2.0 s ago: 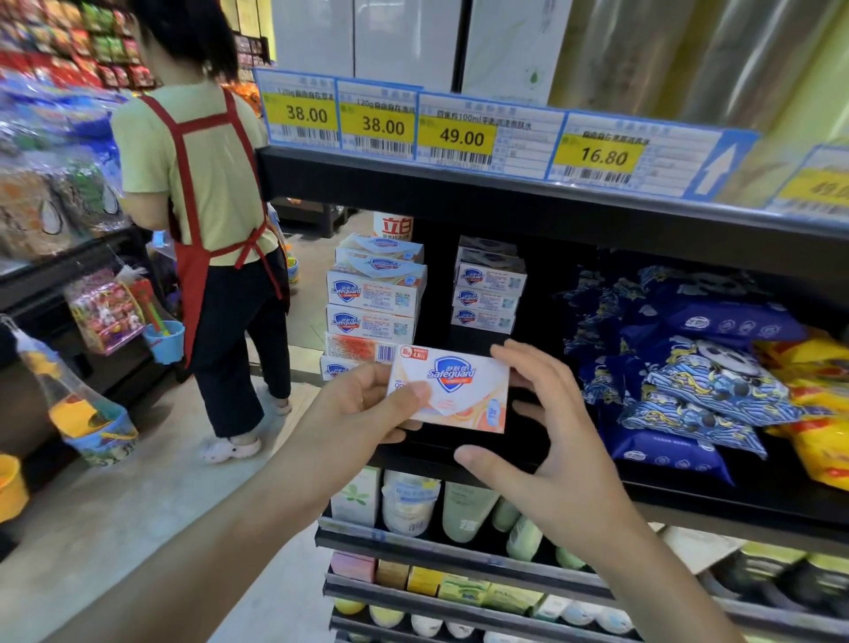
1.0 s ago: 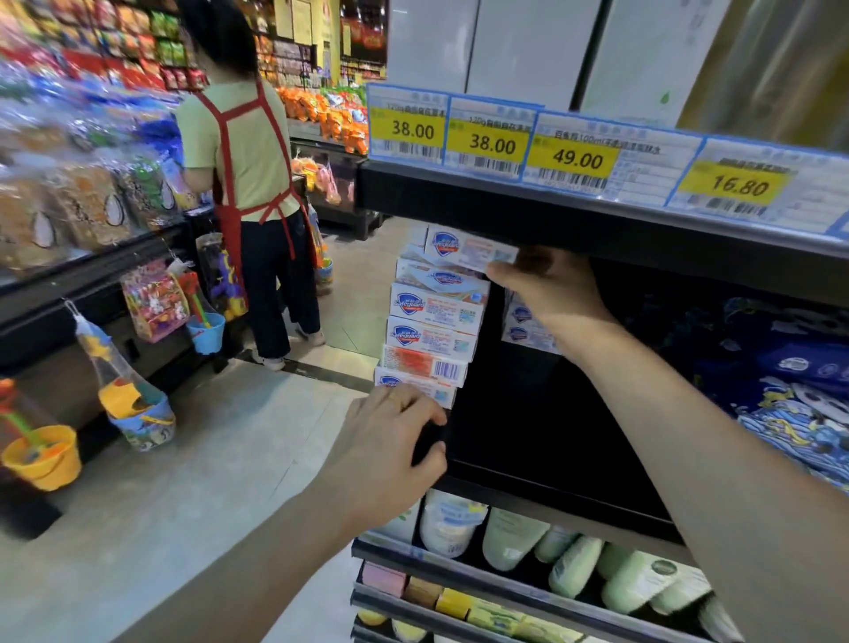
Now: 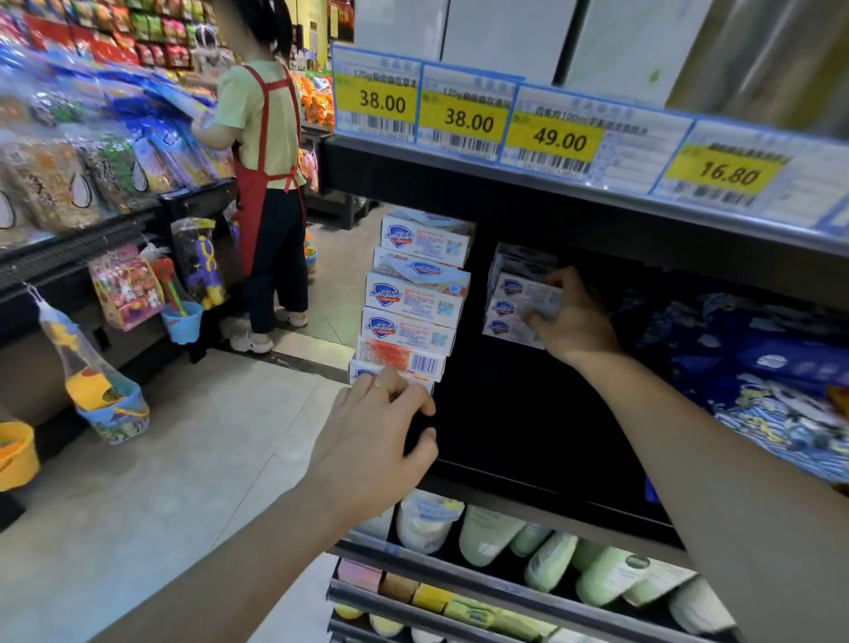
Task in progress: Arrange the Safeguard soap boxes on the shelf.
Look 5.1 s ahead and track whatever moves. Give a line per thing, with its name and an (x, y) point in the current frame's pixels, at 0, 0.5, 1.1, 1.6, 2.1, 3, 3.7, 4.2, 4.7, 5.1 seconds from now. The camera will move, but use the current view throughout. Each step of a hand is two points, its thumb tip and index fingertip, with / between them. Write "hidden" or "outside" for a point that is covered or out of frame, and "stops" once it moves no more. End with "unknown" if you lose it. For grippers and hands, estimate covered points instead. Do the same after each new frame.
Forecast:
white and orange Safeguard soap box: (528, 290) (527, 288) (540, 363) (526, 442) (512, 442) (495, 421) (497, 439) (501, 440) (509, 448) (505, 446)
left hand: (429, 428)/(426, 409) (429, 427)/(427, 409) (434, 431)/(429, 404) (454, 476)/(485, 381) (444, 449)/(470, 400) (469, 448)/(464, 397) (462, 421)/(483, 419) (437, 386)/(456, 370) (462, 475)/(487, 384) (470, 464)/(477, 413)
right hand: (522, 310)/(545, 287) (530, 306)/(546, 286) (541, 386)/(568, 348) (529, 500)/(562, 436) (519, 502)/(547, 428) (542, 492)/(556, 412) (525, 498)/(532, 421) (524, 500)/(547, 424) (547, 486)/(545, 419) (566, 456)/(530, 435)

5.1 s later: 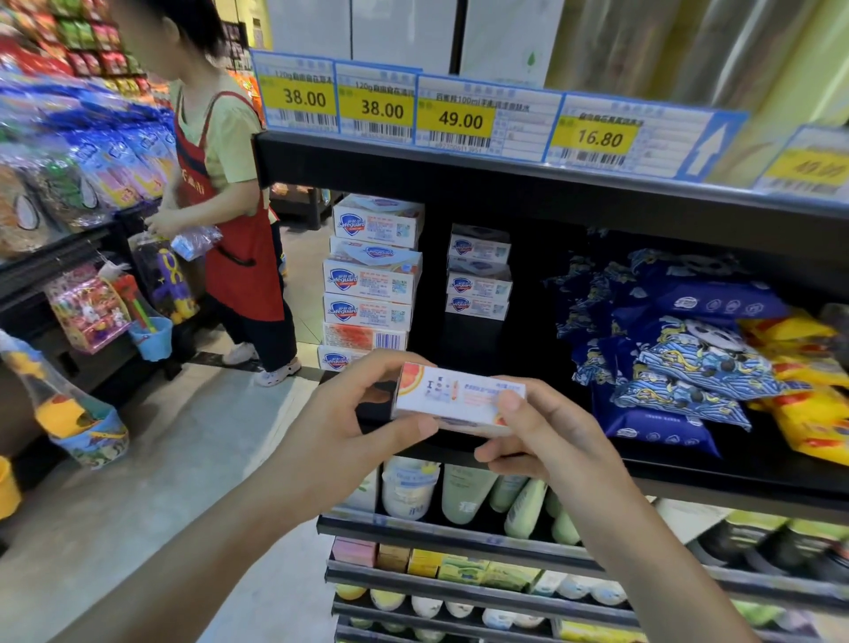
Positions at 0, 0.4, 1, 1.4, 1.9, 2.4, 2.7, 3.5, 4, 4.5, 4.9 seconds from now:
white and orange Safeguard soap box: (459, 400) (445, 399) (437, 394) (469, 299) (378, 248) (369, 244) stops
white and orange Safeguard soap box: (479, 284) (479, 284) (479, 284) (479, 284) (479, 284) (479, 284) (479, 284) (469, 284) (474, 285) (481, 342) (467, 402)
left hand: (429, 420)/(432, 375) (424, 403)/(423, 371) (418, 363)/(421, 386) (381, 386)/(394, 382) (396, 411)/(395, 390) (399, 403)/(395, 388) (399, 404)/(394, 387) (400, 403)/(396, 386) (399, 403)/(396, 385) (404, 407)/(399, 378) (437, 449)/(416, 345)
right hand: (507, 398)/(478, 387) (461, 453)/(500, 352) (463, 438)/(459, 399) (493, 334)/(500, 301) (402, 254)/(402, 229) (439, 229)/(448, 223) (475, 310)/(489, 267) (477, 305)/(490, 269) (477, 305)/(493, 274) (494, 383)/(508, 332) (483, 459)/(493, 404)

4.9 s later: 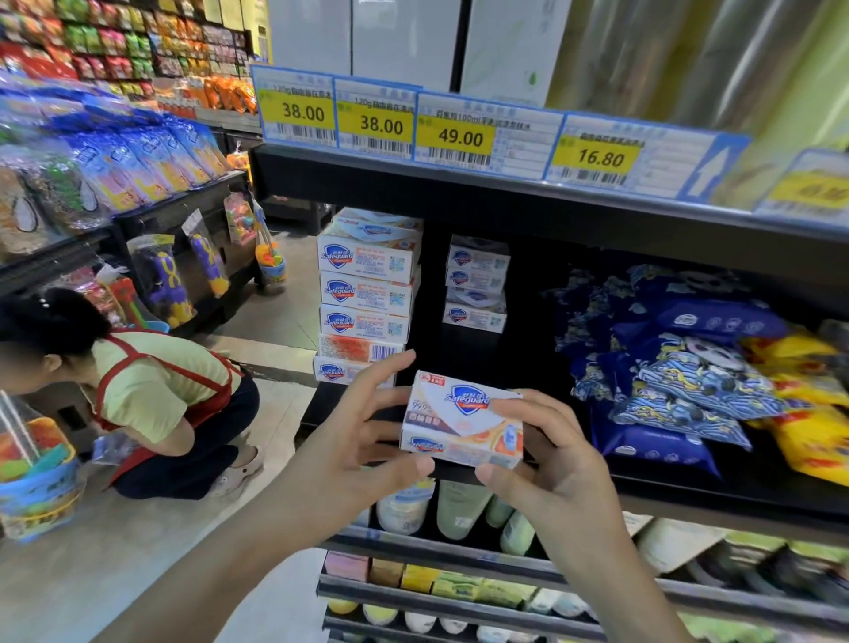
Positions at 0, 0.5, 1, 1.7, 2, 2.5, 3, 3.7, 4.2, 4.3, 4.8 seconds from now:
white and orange Safeguard soap box: (463, 420) (470, 428) (454, 430) (455, 441) (468, 446) (474, 441) (464, 450) (446, 428) (444, 433) (447, 436) (456, 434)
left hand: (432, 466)/(412, 358) (429, 476)/(448, 418) (418, 478)/(418, 402) (413, 434)/(427, 410) (423, 475)/(419, 387) (426, 491)/(418, 362) (438, 482)/(435, 401) (418, 424)/(417, 399) (401, 386)/(418, 407) (403, 386)/(421, 404) (430, 498)/(413, 360)
right hand: (479, 476)/(490, 420) (484, 482)/(491, 434) (481, 494)/(503, 397) (487, 470)/(495, 400) (499, 451)/(505, 401) (521, 441)/(496, 405) (520, 425)/(478, 422) (473, 473)/(489, 385) (475, 455)/(484, 392) (482, 453)/(485, 398) (504, 432)/(488, 395)

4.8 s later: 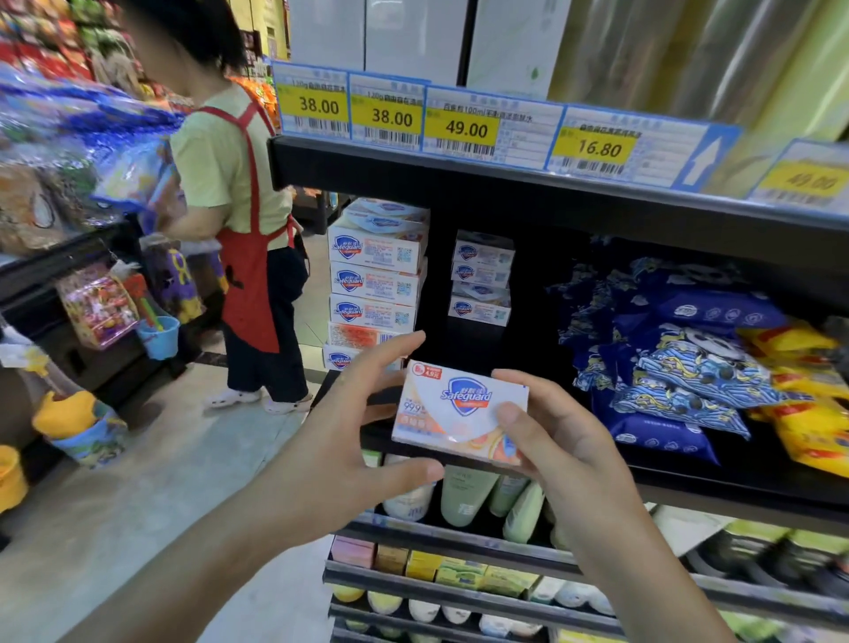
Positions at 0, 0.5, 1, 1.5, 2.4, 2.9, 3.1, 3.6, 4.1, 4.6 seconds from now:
white and orange Safeguard soap box: (460, 414) (439, 416) (357, 398) (327, 381) (369, 371) stops
white and orange Safeguard soap box: (479, 308) (479, 308) (479, 308) (479, 308) (475, 304) (473, 311) (476, 325) (513, 352) (477, 397) (454, 388)
left hand: (435, 475)/(419, 344) (423, 452)/(411, 369) (343, 423)/(328, 357) (325, 412)/(332, 371) (505, 410)/(505, 386) (497, 404)/(498, 387) (496, 406)/(496, 392) (465, 418)/(455, 373) (445, 402)/(440, 345) (418, 395)/(418, 349)
right hand: (506, 412)/(491, 379) (484, 412)/(476, 379) (393, 431)/(403, 382) (364, 417)/(373, 388) (482, 329)/(491, 283) (480, 332)/(488, 301) (483, 341)/(490, 312) (509, 393)/(531, 337) (482, 444)/(502, 360) (474, 443)/(480, 393)

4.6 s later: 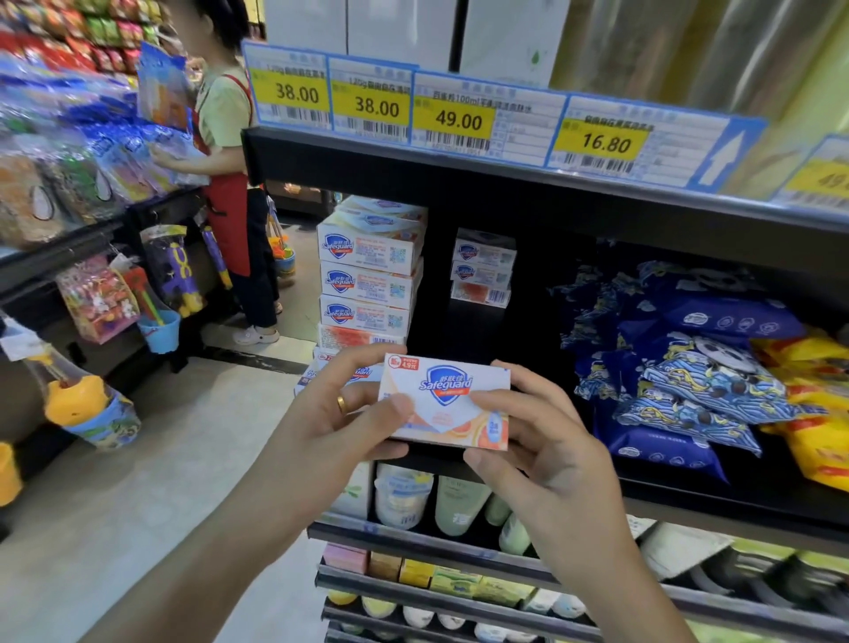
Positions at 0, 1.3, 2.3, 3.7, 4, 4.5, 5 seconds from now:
white and orange Safeguard soap box: (444, 402) (431, 421) (414, 425) (410, 434) (398, 432) (369, 407) (344, 365)
left hand: (406, 408)/(409, 358) (401, 445)/(409, 389) (381, 397)/(393, 386) (391, 436)/(387, 393) (373, 414)/(374, 388) (319, 367)/(336, 389) (293, 429)/(305, 414)
right hand: (467, 458)/(473, 407) (473, 449)/(479, 383) (447, 486)/(441, 424) (476, 446)/(463, 399) (405, 518)/(454, 383) (392, 453)/(408, 385) (357, 396)/(379, 359)

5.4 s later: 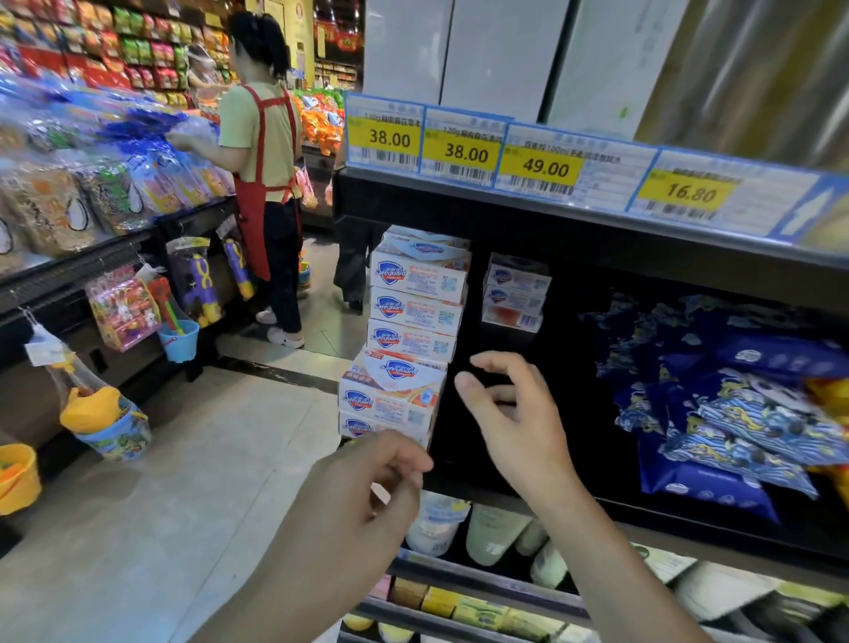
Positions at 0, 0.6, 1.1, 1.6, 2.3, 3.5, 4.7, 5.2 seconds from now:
white and orange Safeguard soap box: (517, 276) (517, 276) (514, 278) (519, 284) (582, 480) (542, 489) (513, 466) (527, 458)
left hand: (410, 483)/(431, 475) (539, 439)/(533, 413) (539, 442)/(531, 416) (537, 446)/(527, 419) (538, 463)/(511, 392) (484, 505)/(497, 421) (470, 439)/(478, 441) (429, 404)/(455, 405)
right hand: (458, 379)/(470, 361) (518, 309)/(537, 263) (522, 297)/(520, 275) (517, 301)/(533, 271) (557, 527)/(568, 479) (579, 516)/(557, 453) (527, 523)/(526, 468) (558, 514)/(557, 457)

